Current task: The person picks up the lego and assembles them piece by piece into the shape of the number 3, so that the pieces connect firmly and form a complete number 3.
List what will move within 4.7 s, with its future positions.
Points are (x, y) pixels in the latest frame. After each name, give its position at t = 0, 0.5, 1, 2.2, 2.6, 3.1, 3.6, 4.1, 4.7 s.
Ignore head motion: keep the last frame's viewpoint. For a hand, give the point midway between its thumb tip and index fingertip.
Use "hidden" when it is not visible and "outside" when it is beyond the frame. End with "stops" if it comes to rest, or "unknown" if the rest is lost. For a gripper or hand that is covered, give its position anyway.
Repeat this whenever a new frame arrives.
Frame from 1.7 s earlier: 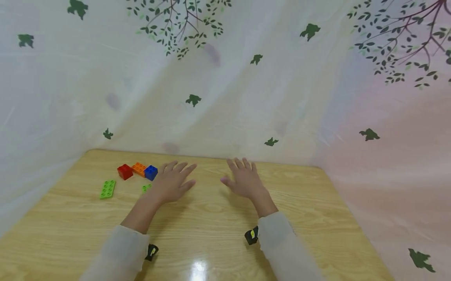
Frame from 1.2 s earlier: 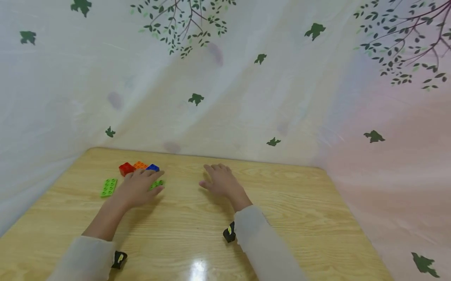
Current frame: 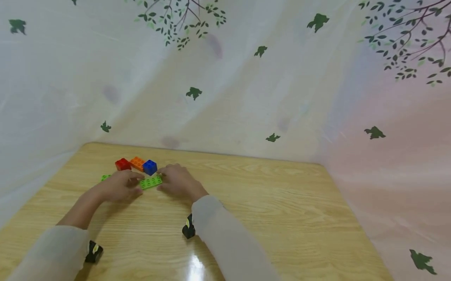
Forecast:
lime green flat lego plate: (151, 182) (152, 183) (152, 183) (158, 186) (164, 187) (176, 187) (187, 188) (199, 189) (212, 193)
left hand: (146, 186) (146, 187) (147, 186) (152, 189) (159, 189) (170, 189) (181, 190) (192, 190) (206, 193)
right hand: (156, 181) (156, 181) (157, 183) (164, 185) (171, 186) (182, 188) (193, 189) (204, 191) (218, 194)

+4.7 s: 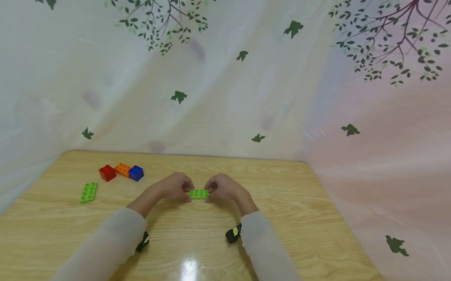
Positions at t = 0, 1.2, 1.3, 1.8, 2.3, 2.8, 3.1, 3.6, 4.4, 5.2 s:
lime green flat lego plate: (199, 194) (215, 199) stops
blue square lego brick: (136, 173) (136, 173) (136, 173) (136, 173) (136, 173) (136, 173) (136, 173) (136, 173) (139, 173) (148, 170)
left hand: (193, 196) (209, 201) (209, 201) (202, 196) (183, 183) (160, 174) (146, 170) (139, 168) (142, 171) (151, 169)
right hand: (206, 196) (223, 201) stops

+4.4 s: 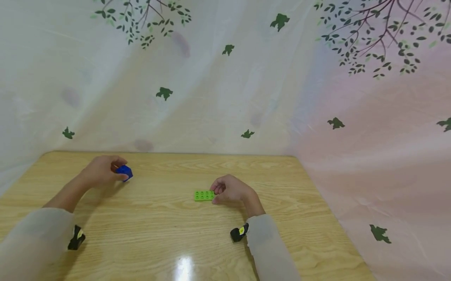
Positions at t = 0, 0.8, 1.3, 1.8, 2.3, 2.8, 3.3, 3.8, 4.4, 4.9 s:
blue square lego brick: (125, 173) (134, 169) (146, 166) (164, 166) (178, 171) (189, 176) (196, 185) (197, 189) (199, 191) (200, 191)
left hand: (129, 170) (138, 168) (150, 164) (166, 163) (180, 169) (191, 174) (199, 183) (200, 188) (202, 190) (204, 191)

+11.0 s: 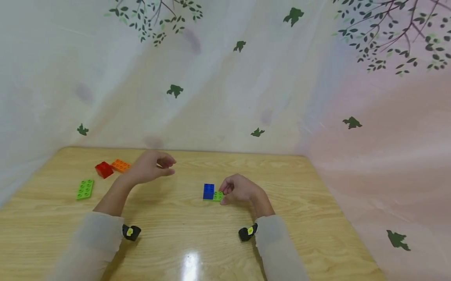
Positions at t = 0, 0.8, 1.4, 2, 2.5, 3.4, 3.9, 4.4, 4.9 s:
orange rectangular lego piece: (121, 165) (121, 165) (121, 165) (121, 165) (121, 165) (123, 166) (128, 164) (141, 157) (158, 154)
left hand: (175, 169) (125, 163) (99, 169) (90, 181) (99, 172) (127, 165) (131, 165) (145, 159) (161, 155)

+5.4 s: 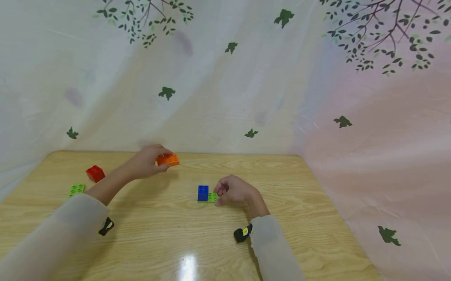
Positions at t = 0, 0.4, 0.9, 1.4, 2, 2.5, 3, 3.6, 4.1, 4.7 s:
orange rectangular lego piece: (168, 160) (183, 166) (196, 176) (203, 183) (208, 187) stops
left hand: (171, 161) (186, 167) (200, 178) (208, 184) (211, 187) (208, 190) stops

